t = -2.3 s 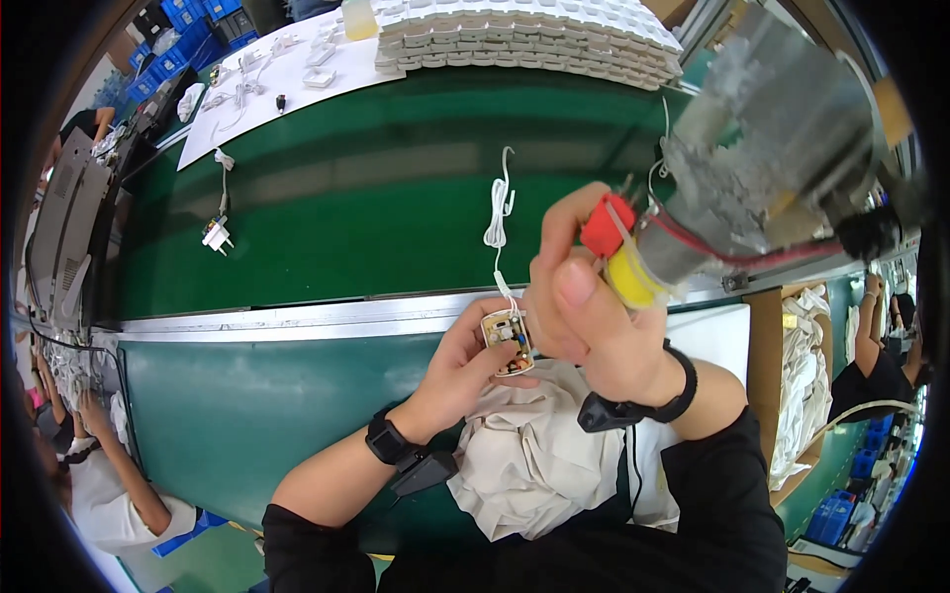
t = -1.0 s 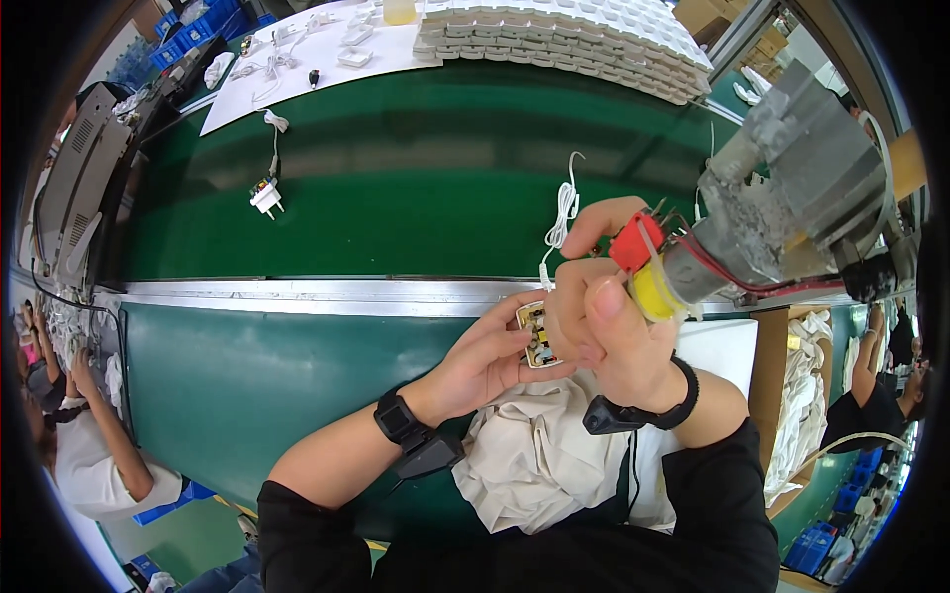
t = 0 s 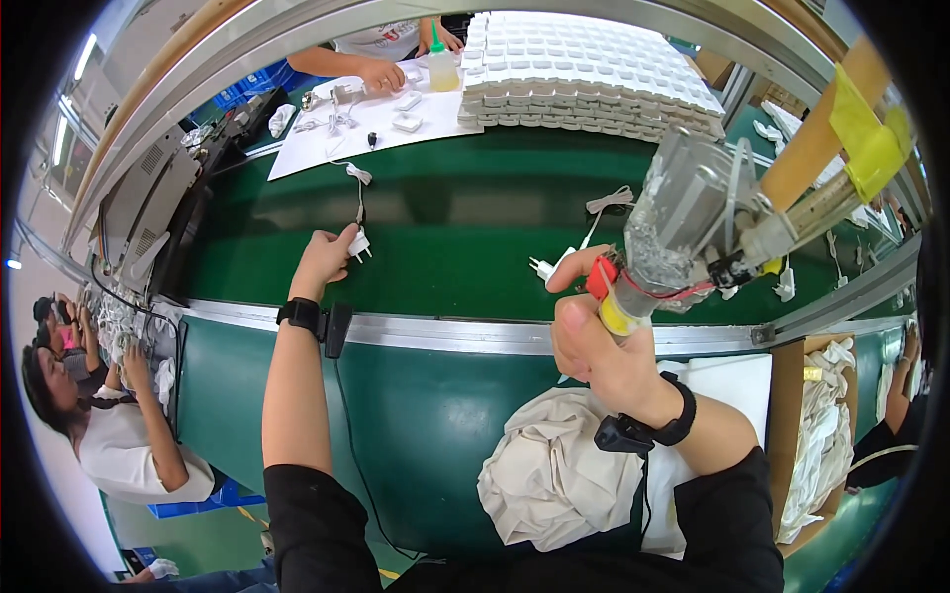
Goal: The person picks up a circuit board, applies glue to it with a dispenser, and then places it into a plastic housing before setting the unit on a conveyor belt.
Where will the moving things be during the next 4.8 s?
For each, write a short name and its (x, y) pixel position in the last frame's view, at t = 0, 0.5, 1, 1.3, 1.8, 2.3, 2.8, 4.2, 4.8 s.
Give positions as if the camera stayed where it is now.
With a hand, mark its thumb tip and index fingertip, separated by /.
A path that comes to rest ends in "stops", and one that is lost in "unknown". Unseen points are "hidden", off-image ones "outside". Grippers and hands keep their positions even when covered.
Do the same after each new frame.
glue dispenser with red trigger and yellow collar: (628, 304) (646, 289) (644, 287) (643, 290) (638, 306) (641, 309) (628, 322) (631, 313) (635, 306)
white charger with circuit board and cable: (356, 242) (486, 311) (548, 378) (546, 379) (525, 360) (529, 362) (519, 362) (545, 271) (545, 271)
white charger with circuit board and cable: hidden hidden hidden (260, 257) (260, 257) (260, 257) (260, 257) (253, 245) (378, 261)
left hand: (351, 231)/(341, 243) (489, 309)/(495, 290) (566, 400)/(577, 364) (565, 402)/(577, 365) (541, 372)/(555, 341) (541, 367)/(564, 343) (533, 359)/(569, 342) (264, 237)/(251, 234) (395, 256)/(402, 244)
right hand: (566, 305)/(561, 286) (586, 284)/(577, 270) (589, 282)/(585, 273) (587, 291)/(586, 280) (584, 311)/(580, 295) (589, 312)/(580, 296) (576, 330)/(574, 310) (576, 313)/(565, 300) (580, 302)/(571, 292)

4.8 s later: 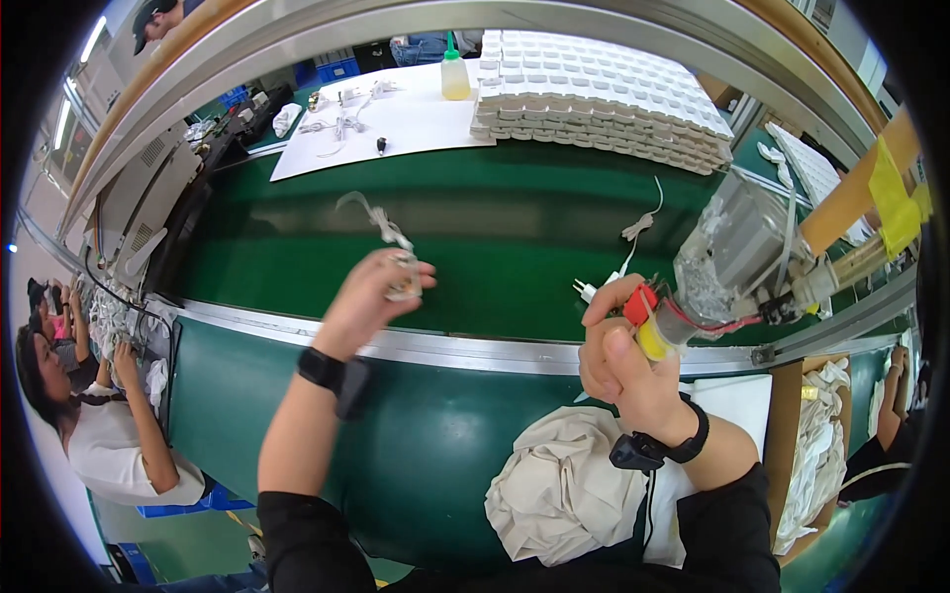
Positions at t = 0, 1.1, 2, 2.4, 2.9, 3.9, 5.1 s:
glue dispenser with red trigger and yellow collar: (661, 334) (670, 310) (667, 336) (653, 354) (667, 340) (657, 337) (660, 337)
white charger with circuit board and cable: (402, 280) (572, 395) (558, 379) (557, 384) (555, 356) (744, 378) (744, 378)
left hand: (404, 269)/(410, 256) (574, 414)/(587, 377) (554, 389)/(573, 357) (553, 391)/(580, 362) (559, 351)/(578, 318) (523, 331)/(528, 320) (527, 335)/(533, 327)
right hand: (611, 330)/(596, 317) (628, 305)/(612, 294) (620, 343)/(605, 320) (602, 347)/(588, 324) (632, 347)/(604, 320) (613, 331)/(590, 321) (616, 330)/(598, 321)

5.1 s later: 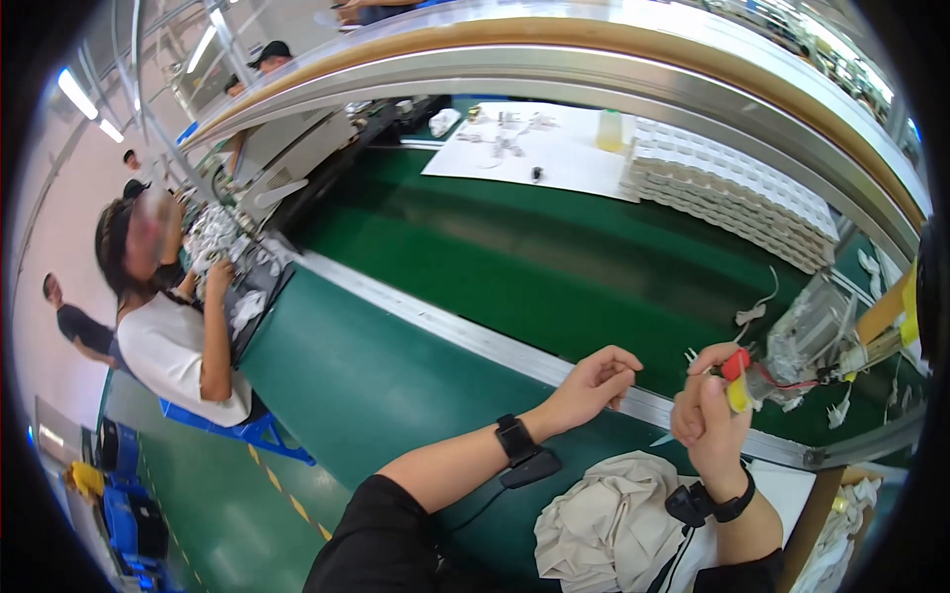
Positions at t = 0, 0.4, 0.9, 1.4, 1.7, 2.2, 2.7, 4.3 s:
left hand: (634, 375)/(640, 370) (633, 374)/(630, 375) (631, 383)/(629, 392) (635, 374)/(645, 374) stops

